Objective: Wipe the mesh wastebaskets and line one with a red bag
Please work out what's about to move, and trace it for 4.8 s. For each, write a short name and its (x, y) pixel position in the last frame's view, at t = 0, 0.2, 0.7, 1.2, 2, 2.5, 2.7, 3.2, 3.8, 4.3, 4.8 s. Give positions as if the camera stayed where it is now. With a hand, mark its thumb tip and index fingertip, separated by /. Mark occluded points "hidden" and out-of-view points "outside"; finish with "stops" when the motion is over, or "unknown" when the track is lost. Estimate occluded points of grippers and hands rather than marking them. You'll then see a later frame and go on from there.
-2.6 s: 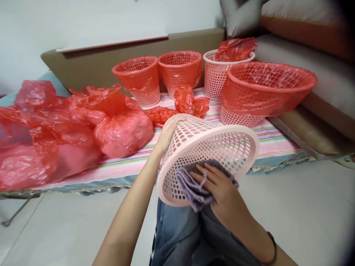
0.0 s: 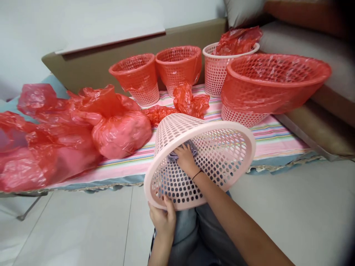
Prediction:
pink mesh wastebasket: (196, 158) (199, 158) (206, 154) (209, 155) (205, 157) (208, 158) (206, 157) (207, 156) (206, 156) stops
purple-gray cleaning cloth: (183, 151) (186, 160) (205, 217) (201, 150) (192, 155) (198, 183) stops
left hand: (166, 195)/(158, 190) (167, 194)/(157, 189) (167, 188)/(160, 183) (173, 189)/(168, 183) (172, 190)/(164, 182) (172, 191)/(166, 185) (175, 191)/(163, 181) (179, 191)/(163, 181) (163, 208)/(147, 209) (187, 196)/(184, 184) (182, 189)/(182, 190)
right hand: (180, 156)/(171, 151) (188, 167)/(175, 161) (216, 238)/(189, 212) (197, 155)/(185, 145) (190, 161)/(180, 153) (198, 195)/(183, 175) (191, 192)/(179, 175) (184, 191)/(175, 176) (188, 192)/(176, 177) (189, 192)/(183, 175) (193, 192)/(183, 176)

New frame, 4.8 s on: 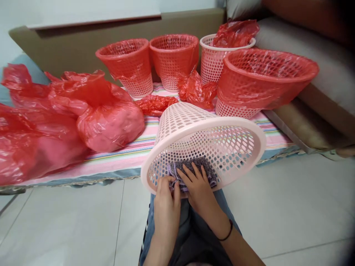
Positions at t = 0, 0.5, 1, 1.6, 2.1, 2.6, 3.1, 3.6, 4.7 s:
pink mesh wastebasket: (199, 147) (200, 146) (200, 146) (204, 144) (203, 141) (203, 141) (203, 141) (203, 141) (196, 148)
purple-gray cleaning cloth: (191, 175) (192, 176) (193, 175) (191, 172) (206, 195) (195, 190) (194, 196) (194, 203) hidden
left hand: (176, 182)/(176, 182) (176, 188)/(176, 187) (180, 191)/(180, 184) (188, 193)/(191, 185) (191, 193)/(181, 176) (189, 180)/(180, 172) (188, 183)/(180, 169) (171, 176)/(170, 169) (164, 177)/(151, 171)
right hand: (186, 184)/(177, 170) (187, 186)/(178, 170) (182, 186)/(178, 170) (194, 182)/(186, 165) (210, 174)/(204, 174) (207, 203)/(203, 179) (202, 206)/(199, 184) (197, 215)/(193, 190) unknown

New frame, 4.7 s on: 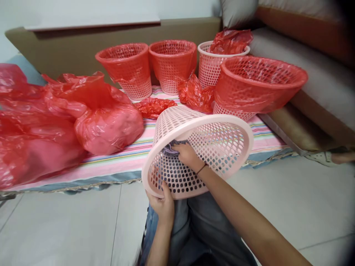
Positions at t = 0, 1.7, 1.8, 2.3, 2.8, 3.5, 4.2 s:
purple-gray cleaning cloth: hidden hidden (175, 142) (181, 191) (186, 176) (177, 140) (184, 170)
left hand: (163, 179)/(150, 173) (168, 147)/(176, 124) (166, 148)/(172, 125) (162, 162)/(159, 139) (160, 163)/(151, 145) (157, 167)/(142, 153) (157, 171)/(145, 164)

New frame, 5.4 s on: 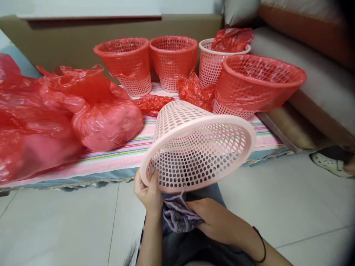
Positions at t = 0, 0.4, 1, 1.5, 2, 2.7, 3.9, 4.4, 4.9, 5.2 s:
purple-gray cleaning cloth: (181, 213) (188, 136) (177, 145) (183, 182) (186, 212) (178, 132) (185, 177) (190, 200) (185, 133) (179, 137)
left hand: (158, 169)/(147, 162) (159, 170)/(152, 163) (158, 169)/(147, 160) (160, 170)/(147, 161) (158, 168)/(148, 158) (172, 172)/(158, 160) (164, 171)/(152, 165) (164, 171)/(143, 166) (166, 170)/(143, 165) (165, 169)/(145, 164)
right hand: (195, 218)/(173, 209) (182, 140)/(175, 129) (176, 148)/(168, 143) (189, 193)/(174, 178) (202, 228)/(173, 207) (178, 135)/(172, 127) (190, 188)/(175, 174) (199, 212)/(177, 196) (183, 138)/(174, 129) (177, 142)/(170, 135)

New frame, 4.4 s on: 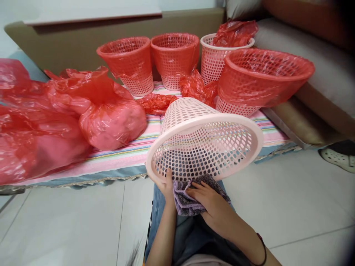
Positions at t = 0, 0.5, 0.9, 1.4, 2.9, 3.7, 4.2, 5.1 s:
pink mesh wastebasket: (202, 141) (202, 142) (199, 142) (201, 143) (208, 139) (204, 137) (209, 136) (201, 140)
purple-gray cleaning cloth: (195, 196) (188, 131) (182, 134) (184, 144) (187, 135) (187, 135) (189, 152) (197, 207)
left hand: (168, 168)/(148, 163) (171, 166)/(148, 162) (170, 166)/(150, 161) (171, 169)/(154, 163) (179, 170)/(170, 154) (191, 122)/(188, 102) (218, 114)/(221, 110) (202, 122)/(207, 113)
right hand: (204, 207)/(182, 191) (186, 136)/(177, 126) (181, 140)/(173, 133) (186, 149)/(174, 143) (183, 137)/(176, 131) (178, 139)/(175, 135) unknown

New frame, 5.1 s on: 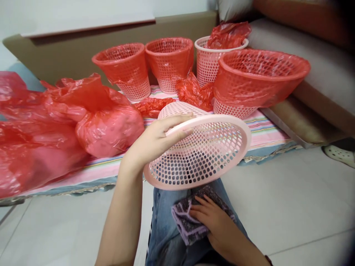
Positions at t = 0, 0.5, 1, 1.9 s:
pink mesh wastebasket: (195, 147) (195, 146) (195, 146) (187, 164)
purple-gray cleaning cloth: (197, 214) (186, 169) (180, 141) (192, 172)
left hand: (194, 129)/(201, 119) (195, 130)/(200, 120) (192, 128)/(196, 118) (156, 144)/(165, 124)

